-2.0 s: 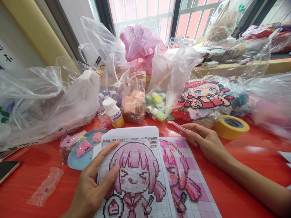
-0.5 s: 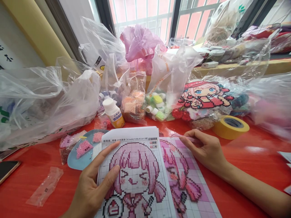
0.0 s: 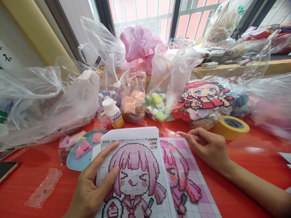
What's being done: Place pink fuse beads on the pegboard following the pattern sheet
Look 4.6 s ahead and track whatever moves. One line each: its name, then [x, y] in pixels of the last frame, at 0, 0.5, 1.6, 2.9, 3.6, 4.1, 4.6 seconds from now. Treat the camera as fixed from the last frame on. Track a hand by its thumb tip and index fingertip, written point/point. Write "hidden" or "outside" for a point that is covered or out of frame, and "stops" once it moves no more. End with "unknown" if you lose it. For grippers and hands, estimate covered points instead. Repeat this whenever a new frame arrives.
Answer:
pink curved tweezers: [186, 135] [186, 128] [181, 137] [179, 140] [175, 140] stops
right hand: [184, 135]/[190, 140] [188, 132]/[187, 134] [181, 139]/[182, 138] [179, 140]/[179, 141] [180, 141]/[173, 139] stops

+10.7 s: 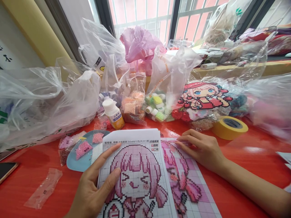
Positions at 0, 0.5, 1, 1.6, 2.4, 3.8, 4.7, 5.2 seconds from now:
pink curved tweezers: [176, 142] [176, 142] [176, 142] [176, 142] [176, 141] [181, 139] [165, 153] [166, 154]
printed pixel-art pattern sheets: [134, 177] [135, 178] [135, 177] [134, 177] [134, 177] [136, 179] [138, 182] [138, 181]
left hand: [119, 164]/[117, 145] [119, 164]/[118, 145] [119, 164]/[118, 145] [119, 163]/[118, 145] [119, 163]/[118, 145] [120, 165]/[119, 147] [122, 168]/[122, 149] [121, 167]/[121, 148]
right hand: [178, 141]/[178, 142] [178, 141]/[178, 142] [178, 141]/[178, 142] [178, 141]/[179, 142] [179, 141]/[179, 142] [189, 144]/[185, 139] [186, 156]/[171, 151] [186, 156]/[172, 152]

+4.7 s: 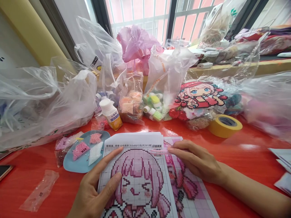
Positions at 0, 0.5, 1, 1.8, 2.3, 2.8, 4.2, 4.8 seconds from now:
pink curved tweezers: [163, 152] [163, 153] [177, 136] [172, 137] [170, 138] [174, 140] stops
right hand: [183, 154]/[168, 150] [183, 155]/[169, 151] [182, 138]/[181, 138] [176, 137]/[175, 136] [176, 139]/[173, 136] [174, 140]/[177, 140] stops

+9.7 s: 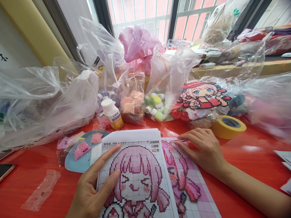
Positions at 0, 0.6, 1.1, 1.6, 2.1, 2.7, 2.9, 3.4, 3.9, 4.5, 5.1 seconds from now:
pink curved tweezers: [177, 141] [170, 155] [166, 155] [165, 155] [169, 155] [172, 149] [175, 149] [181, 135] [175, 148] [173, 148] [182, 138]
right hand: [177, 141]/[180, 140] [188, 155]/[177, 153] [187, 157]/[173, 154] [187, 157]/[173, 153] [186, 155]/[175, 151] [186, 153]/[178, 147] [191, 154]/[180, 147] [192, 137]/[191, 141] [188, 154]/[179, 148] [185, 151]/[180, 147] [194, 131]/[207, 149]

